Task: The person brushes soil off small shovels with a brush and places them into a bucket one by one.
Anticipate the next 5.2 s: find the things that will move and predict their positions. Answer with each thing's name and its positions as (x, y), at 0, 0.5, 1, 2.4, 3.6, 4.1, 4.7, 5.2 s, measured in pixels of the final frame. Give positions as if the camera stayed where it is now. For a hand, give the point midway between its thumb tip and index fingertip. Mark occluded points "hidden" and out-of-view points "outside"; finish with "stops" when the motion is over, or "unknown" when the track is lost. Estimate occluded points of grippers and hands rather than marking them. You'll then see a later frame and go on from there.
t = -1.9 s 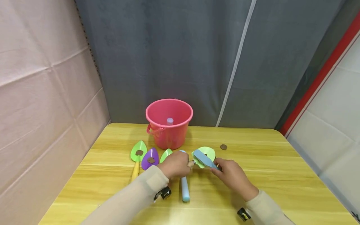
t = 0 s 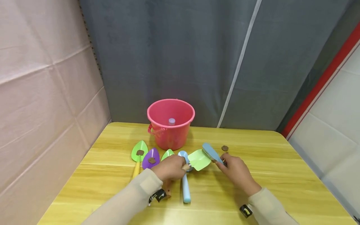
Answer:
blue brush: (214, 154) (206, 161) (215, 153) (200, 162) (208, 159) (216, 154) (219, 154) (221, 155)
light green shovel with wooden handle: (194, 163) (196, 163) (194, 163) (195, 162) (194, 163) (192, 165) (192, 160) (195, 156)
left hand: (185, 172) (187, 171) (185, 171) (184, 171) (185, 172) (184, 172) (185, 165) (186, 163)
right hand: (218, 165) (212, 170) (219, 164) (206, 171) (213, 168) (222, 165) (225, 164) (226, 163)

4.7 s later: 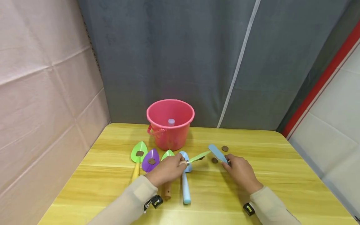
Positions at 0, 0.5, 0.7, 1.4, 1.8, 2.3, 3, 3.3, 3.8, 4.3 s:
blue brush: (219, 154) (221, 155) (221, 155) (221, 154) (220, 149) (202, 161) (204, 162) (207, 160) (211, 158) (217, 156)
right hand: (225, 164) (226, 163) (226, 163) (226, 163) (224, 160) (208, 171) (210, 171) (212, 169) (217, 169) (222, 167)

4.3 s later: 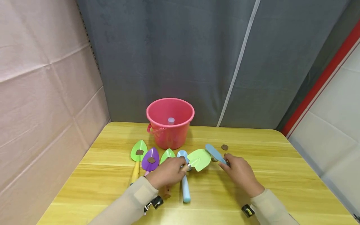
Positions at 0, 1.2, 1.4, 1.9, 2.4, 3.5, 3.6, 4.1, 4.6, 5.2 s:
blue brush: (217, 155) (215, 153) (219, 151) (200, 161) (217, 150) (205, 159) (198, 164) (211, 154) (199, 163) (218, 154)
right hand: (222, 166) (221, 164) (224, 162) (206, 171) (219, 162) (211, 169) (207, 172) (216, 165) (206, 173) (222, 164)

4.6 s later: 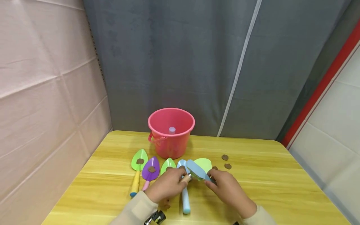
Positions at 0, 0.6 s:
blue brush: (199, 171) (218, 162)
right hand: (206, 182) (222, 173)

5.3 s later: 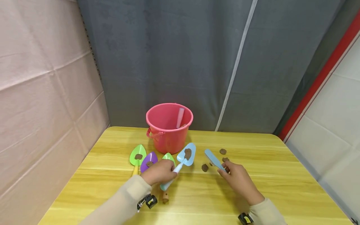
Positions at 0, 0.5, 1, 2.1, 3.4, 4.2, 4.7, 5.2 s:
blue brush: (215, 161) (216, 158) (198, 171) (204, 163) (205, 162) (197, 167) (202, 163) (196, 168)
light blue shovel: (179, 166) (184, 166) (185, 169) stops
right hand: (220, 171) (220, 169) (203, 181) (209, 173) (210, 174) (204, 179) (207, 175) (204, 180)

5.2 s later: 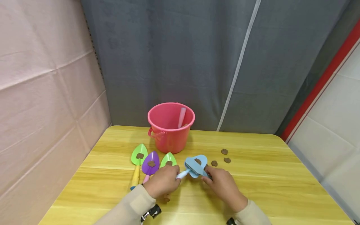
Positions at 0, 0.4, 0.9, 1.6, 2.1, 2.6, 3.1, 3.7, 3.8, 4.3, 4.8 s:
blue brush: (197, 168) (205, 163) (196, 171) (211, 161) (198, 172) (200, 170) (203, 168) (205, 168) (205, 168) (207, 168) (213, 164)
right hand: (205, 180) (209, 175) (202, 182) (216, 173) (205, 184) (207, 181) (211, 180) (213, 180) (213, 180) (214, 180) (221, 176)

